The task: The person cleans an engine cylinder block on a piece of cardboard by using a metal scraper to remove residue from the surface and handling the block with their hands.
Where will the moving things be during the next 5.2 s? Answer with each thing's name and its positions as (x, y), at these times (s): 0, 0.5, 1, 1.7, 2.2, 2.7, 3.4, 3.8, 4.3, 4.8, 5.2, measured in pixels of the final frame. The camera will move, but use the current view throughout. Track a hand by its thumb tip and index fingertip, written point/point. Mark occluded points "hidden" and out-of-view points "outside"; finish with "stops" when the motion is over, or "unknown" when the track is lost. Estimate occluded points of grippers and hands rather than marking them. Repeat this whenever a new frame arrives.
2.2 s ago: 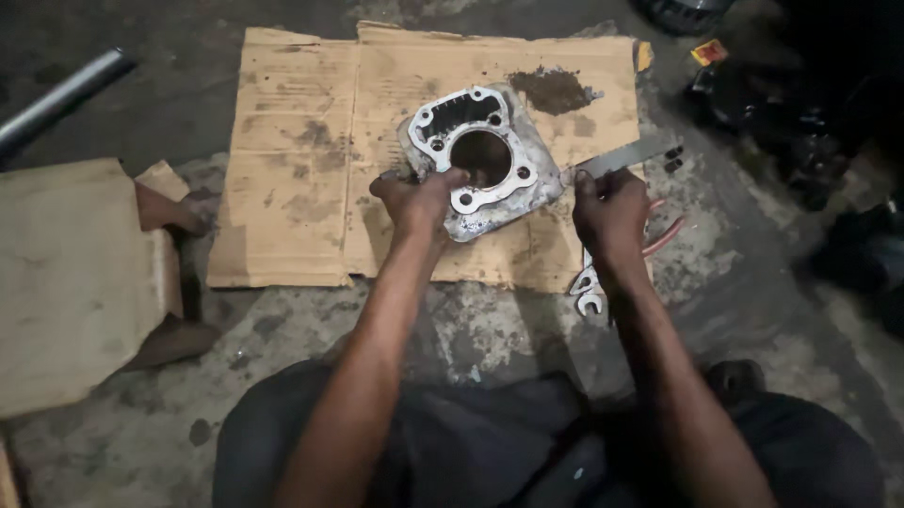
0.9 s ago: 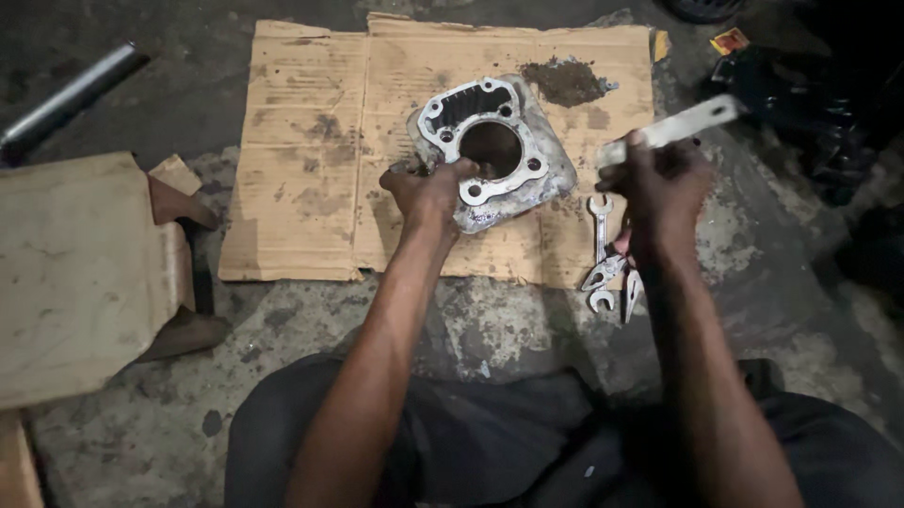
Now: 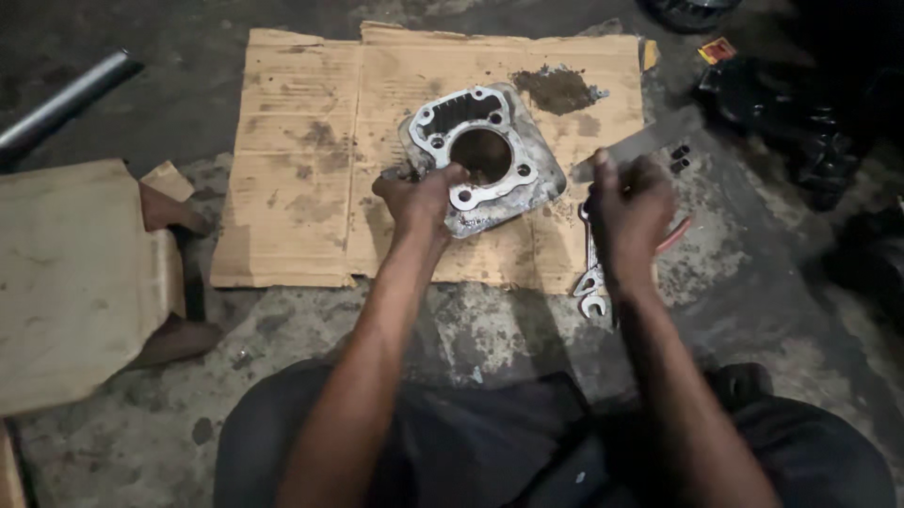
flat metal scraper blade: (636, 144) (577, 216) (556, 222) stops
silver open-ended wrench: (590, 260) (590, 260) (583, 236) (608, 218) (634, 216) (608, 230) (623, 229) (656, 190) (638, 196) (603, 218) (665, 188)
right hand: (583, 159)/(585, 184) (573, 237)/(588, 249) (583, 246)/(596, 244) (607, 222)/(611, 204) (620, 206)/(612, 196) (602, 233)/(589, 210) (596, 248)/(589, 208) (615, 243)/(607, 202) (603, 231)/(591, 193) (575, 233)/(572, 219) (606, 216)/(602, 194)

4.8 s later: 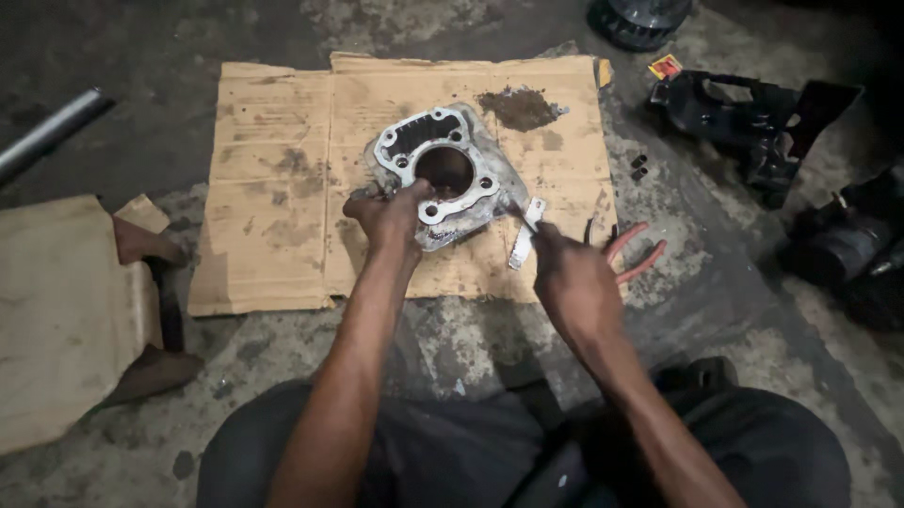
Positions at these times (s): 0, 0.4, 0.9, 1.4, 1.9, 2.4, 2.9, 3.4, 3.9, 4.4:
silver open-ended wrench: (534, 230) (575, 204) (609, 182) (554, 208) (540, 233) (532, 243) (537, 232) stops
right hand: (542, 243)/(539, 229) (569, 226)/(564, 205) (584, 212)/(577, 213) (550, 224)/(544, 233) (536, 238)/(535, 248) (528, 248)/(540, 259) (539, 232)/(537, 231) (544, 236)/(540, 240) (540, 233)/(535, 249) (530, 235)/(532, 255)

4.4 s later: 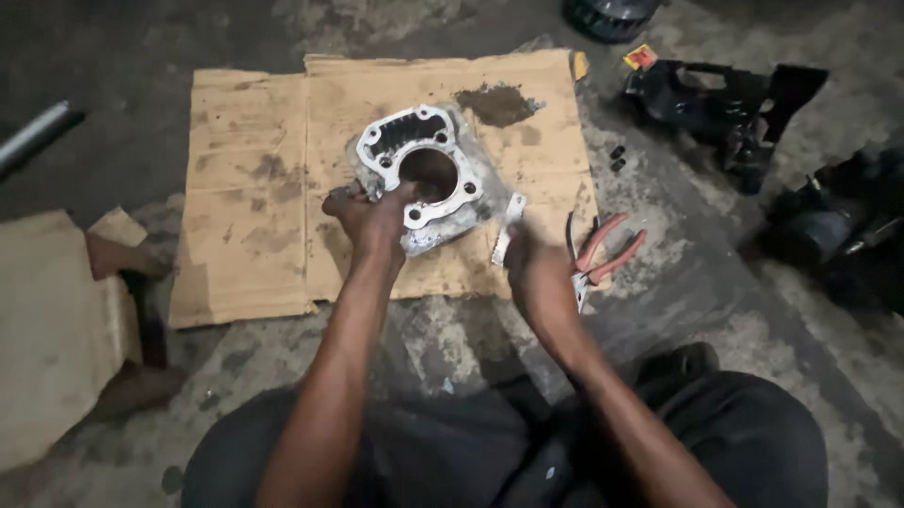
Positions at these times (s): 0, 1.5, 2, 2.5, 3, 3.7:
flat metal scraper blade: (507, 230) (507, 230) (578, 183) (461, 226) (507, 207) (510, 207)
silver open-ended wrench: (514, 230) (521, 241) (536, 283) stops
right hand: (510, 233)/(514, 253) (516, 244)/(530, 240) (540, 194)/(538, 194) (437, 251)/(449, 254) (482, 214)/(489, 225) (471, 215)/(476, 219)

